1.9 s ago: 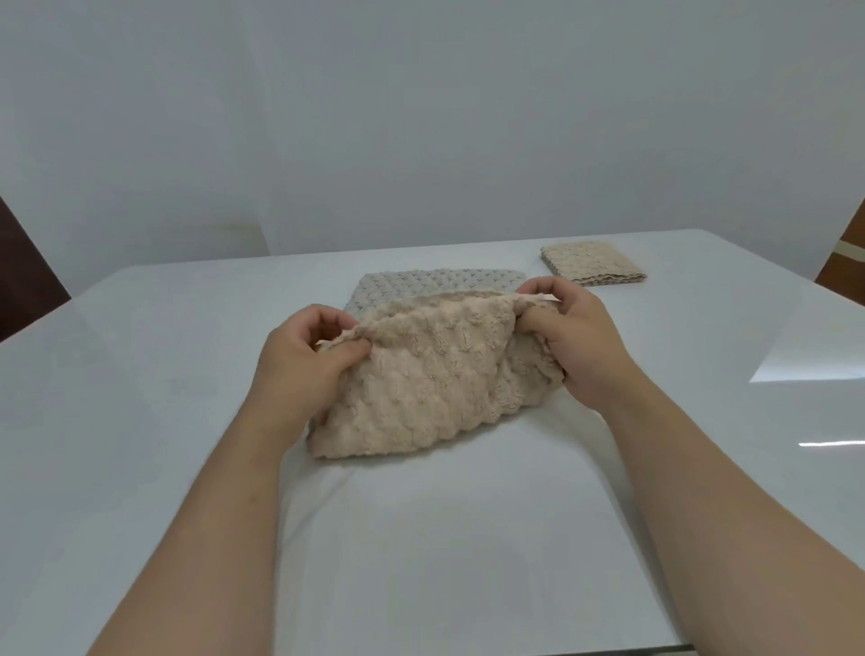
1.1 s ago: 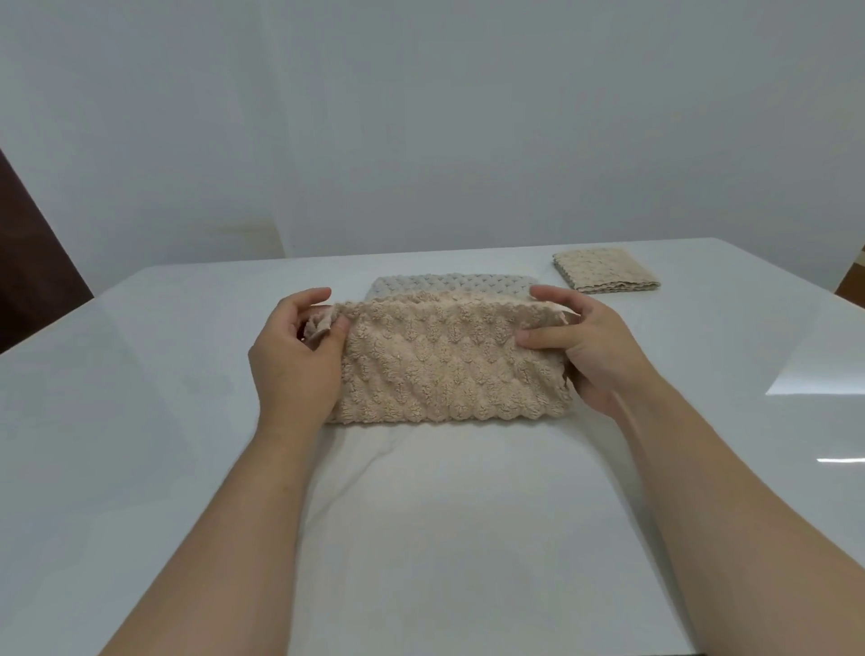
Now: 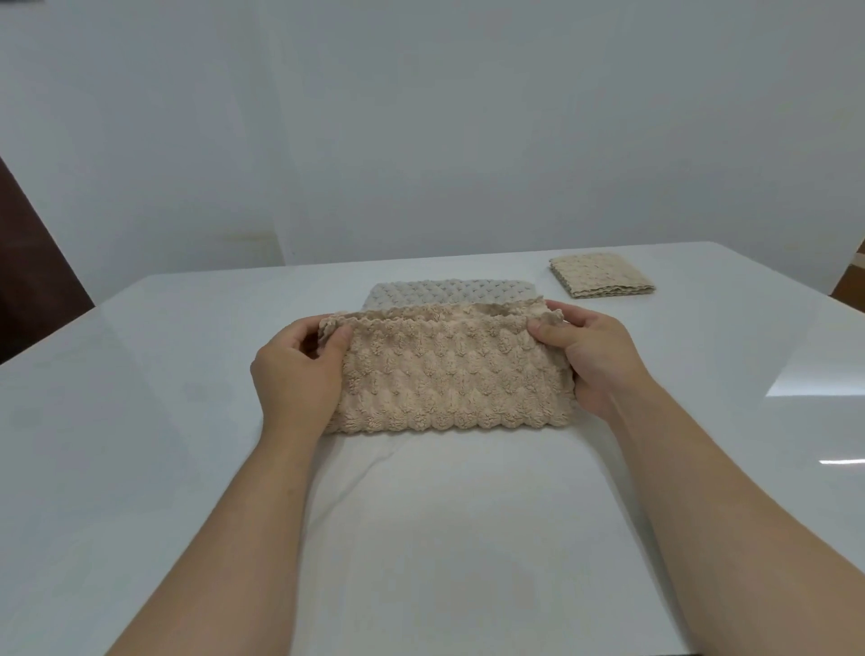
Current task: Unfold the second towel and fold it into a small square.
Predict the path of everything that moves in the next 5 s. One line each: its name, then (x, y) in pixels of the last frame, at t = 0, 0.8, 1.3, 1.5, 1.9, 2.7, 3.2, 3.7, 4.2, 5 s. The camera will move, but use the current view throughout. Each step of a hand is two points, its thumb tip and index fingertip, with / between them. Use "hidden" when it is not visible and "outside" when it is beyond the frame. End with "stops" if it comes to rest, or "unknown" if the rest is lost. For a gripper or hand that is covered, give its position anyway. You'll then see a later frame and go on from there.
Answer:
beige textured towel: (449, 371) (446, 367) (446, 368) (444, 362) (474, 387) (470, 542) (467, 505) stops
left hand: (345, 329)/(340, 323) (319, 321)/(323, 313) (324, 316)/(325, 315) (315, 300)/(315, 306) (275, 329)/(284, 332) (308, 464)/(318, 459) (326, 433)/(318, 408) (457, 485)/(437, 433) (390, 490)/(369, 436) (453, 485)/(436, 432)
right hand: (526, 329)/(540, 305) (526, 311)/(533, 308) (542, 316)/(544, 320) (561, 307)/(564, 307) (626, 292)/(634, 319) (602, 443)/(600, 444) (571, 397)/(587, 372) (481, 485)/(479, 432) (541, 467)/(542, 420) (487, 484)/(488, 431)

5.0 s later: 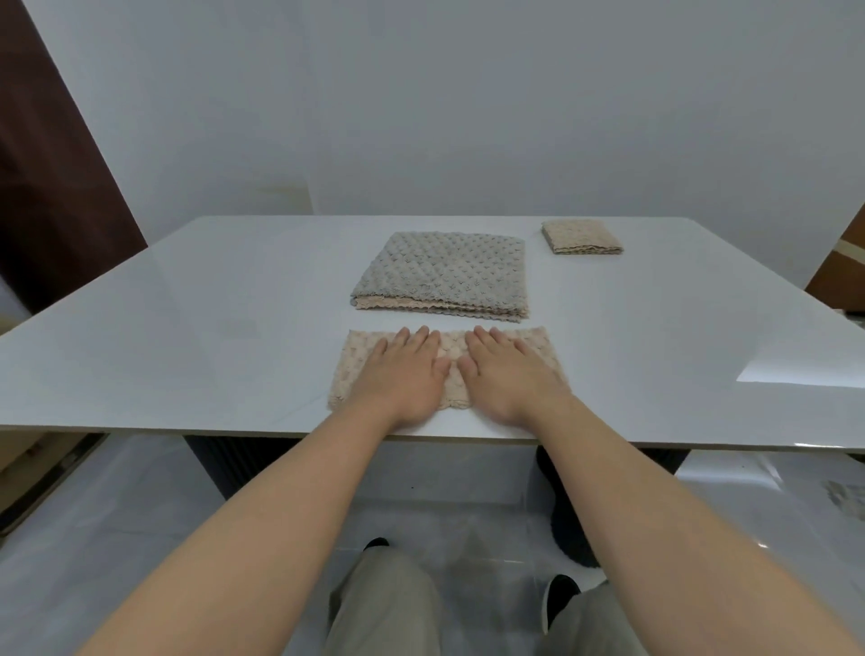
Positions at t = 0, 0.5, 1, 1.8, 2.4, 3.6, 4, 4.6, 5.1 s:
beige textured towel: (453, 365) (453, 365) (453, 365) (475, 369) (481, 356) (461, 377) (480, 381) (453, 371) (459, 355)
left hand: (443, 355)/(434, 327) (395, 352)/(387, 326) (411, 351)/(389, 317) (462, 399)/(447, 331) (480, 398)/(453, 333) (585, 406)/(510, 348) (459, 352)/(450, 332) (430, 344)/(421, 359) (472, 319)/(436, 318)
right hand: (465, 355)/(471, 330) (499, 349)/(512, 326) (518, 340)/(528, 324) (537, 352)/(539, 363) (512, 278)/(532, 301) (501, 287)/(529, 307) (500, 326)/(525, 295) (463, 394)/(462, 365) (461, 396)/(454, 388)

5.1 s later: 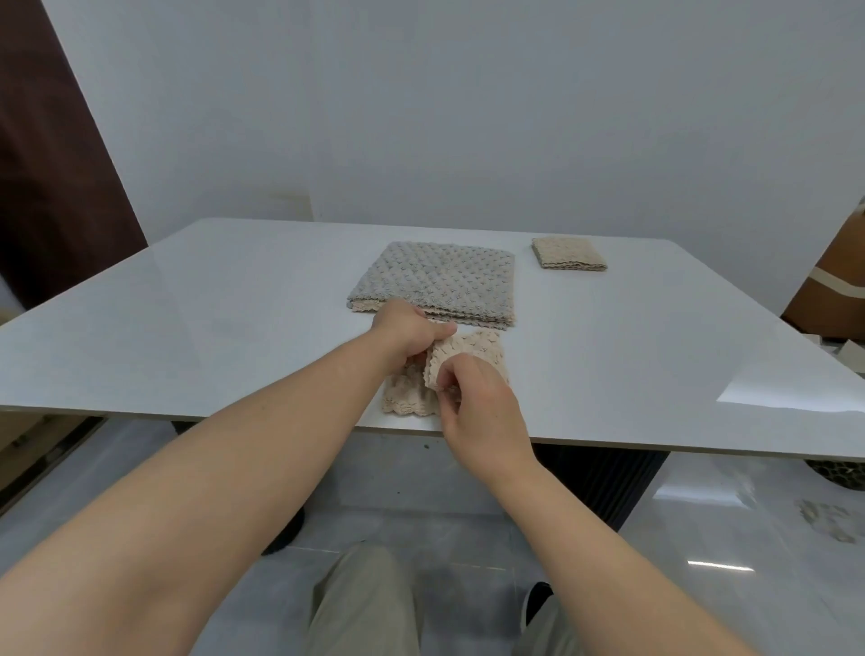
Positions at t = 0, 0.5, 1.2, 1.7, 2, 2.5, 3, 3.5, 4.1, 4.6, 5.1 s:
beige textured towel: (446, 354) (445, 351) (432, 359) (431, 360) (444, 366) (435, 361) (440, 359) (443, 342) (411, 343) (419, 368) (442, 372)
left hand: (461, 323)/(427, 321) (410, 344)/(404, 319) (395, 347)/(391, 332) (396, 332)/(382, 322) (432, 399)/(423, 381) (427, 411)/(419, 396) (456, 403)/(421, 390) (451, 284)/(437, 275) (434, 277)/(421, 255) (427, 308)/(389, 289) (416, 323)/(405, 325)
right hand: (447, 393)/(441, 384) (437, 399)/(423, 396) (410, 404)/(406, 403) (418, 408)/(410, 400) (478, 405)/(494, 369) (469, 381)/(480, 365) (487, 363)/(472, 347) (516, 306)/(509, 290) (470, 310)/(460, 332) (457, 331)/(452, 356) (469, 335)/(470, 341)

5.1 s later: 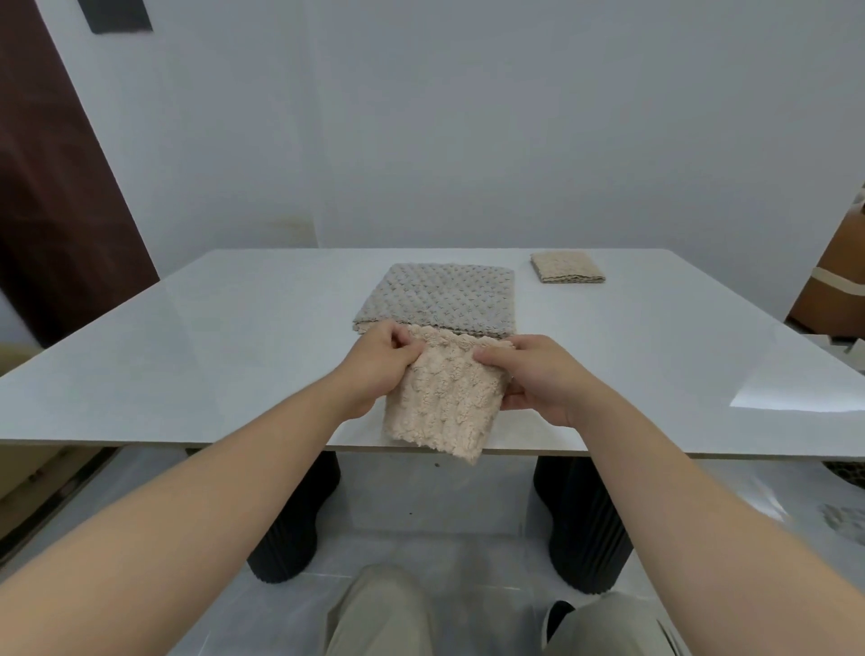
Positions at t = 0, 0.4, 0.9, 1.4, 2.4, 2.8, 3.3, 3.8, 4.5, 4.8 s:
beige textured towel: (447, 390) (449, 387) (442, 351) (456, 344) (452, 349) (457, 357) (470, 363) (474, 373) (580, 367) (607, 350)
left hand: (421, 343)/(410, 345) (428, 368)/(442, 345) (420, 328)/(427, 326) (442, 328)/(447, 330) (427, 347)/(427, 321) (435, 358)/(436, 326) (446, 351)/(458, 324) (451, 358)/(454, 339) (569, 355)/(556, 326) (596, 342)/(581, 318)
right hand: (472, 353)/(473, 358) (476, 351)/(475, 354) (486, 331)/(487, 334) (490, 357)/(500, 334) (500, 372)/(491, 335) (503, 383)/(501, 317) (509, 331)/(482, 362) (514, 337)/(512, 365) (605, 347)/(600, 328) (631, 334)/(632, 317)

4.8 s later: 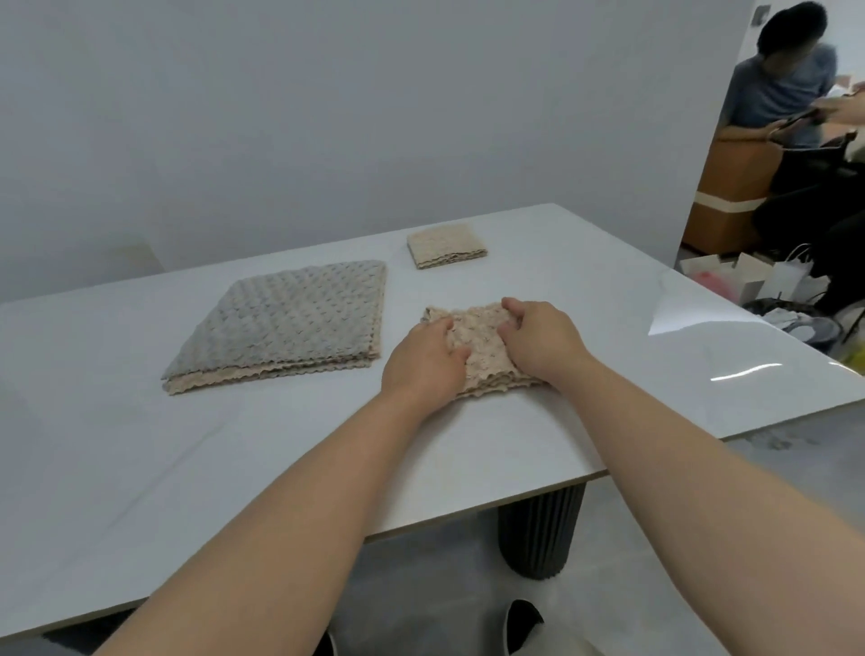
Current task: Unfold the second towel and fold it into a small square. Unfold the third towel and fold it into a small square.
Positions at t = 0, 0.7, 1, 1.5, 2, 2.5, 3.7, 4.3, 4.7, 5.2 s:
beige textured towel: (482, 348) (481, 316) stops
grey textured towel: (288, 319) (288, 319) (288, 319) (288, 319) (288, 319) (288, 319) (258, 313) (272, 317) (270, 314) (258, 324)
left hand: (466, 342)/(448, 313) (461, 300)/(447, 293) (478, 296)/(465, 276) (484, 315)/(456, 290) (457, 287)/(433, 278) (265, 318)/(268, 308) (170, 317)/(178, 310) (198, 337)/(206, 333) (208, 330)/(181, 313) (190, 318)/(187, 304)
right hand: (507, 322)/(507, 298) (502, 289)/(496, 277) (502, 275)/(494, 271) (495, 294)/(499, 279) (499, 271)/(501, 264) (333, 306)/(330, 315) (273, 301)/(292, 291) (291, 316)/(305, 292) (330, 312)/(314, 290) (288, 340)/(298, 286)

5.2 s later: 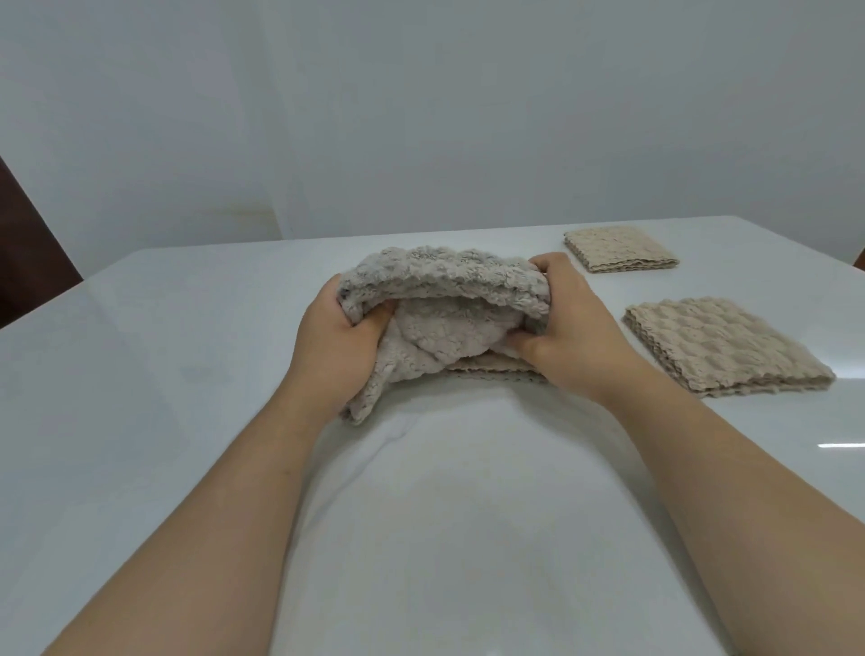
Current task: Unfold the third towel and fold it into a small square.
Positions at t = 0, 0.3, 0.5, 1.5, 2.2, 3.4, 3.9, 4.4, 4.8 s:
grey textured towel: (441, 311) (438, 317) (453, 337) (462, 390) (468, 394) (468, 426) (471, 430) (472, 420) (479, 489)
left hand: (387, 293)/(386, 276) (381, 288)/(386, 272) (393, 299)/(398, 287) (348, 323)/(349, 305) (368, 336)/(367, 329) (317, 470)/(334, 467) (341, 459)/(334, 476) (416, 467)/(414, 465) (425, 553)/(408, 557)
right hand: (493, 338)/(516, 273) (504, 317)/(511, 292) (510, 320)/(505, 285) (555, 304)/(566, 291) (585, 296)/(556, 309) (629, 442)/(628, 461) (615, 439)/(635, 477) (552, 460)/(529, 456) (585, 538)/(547, 526)

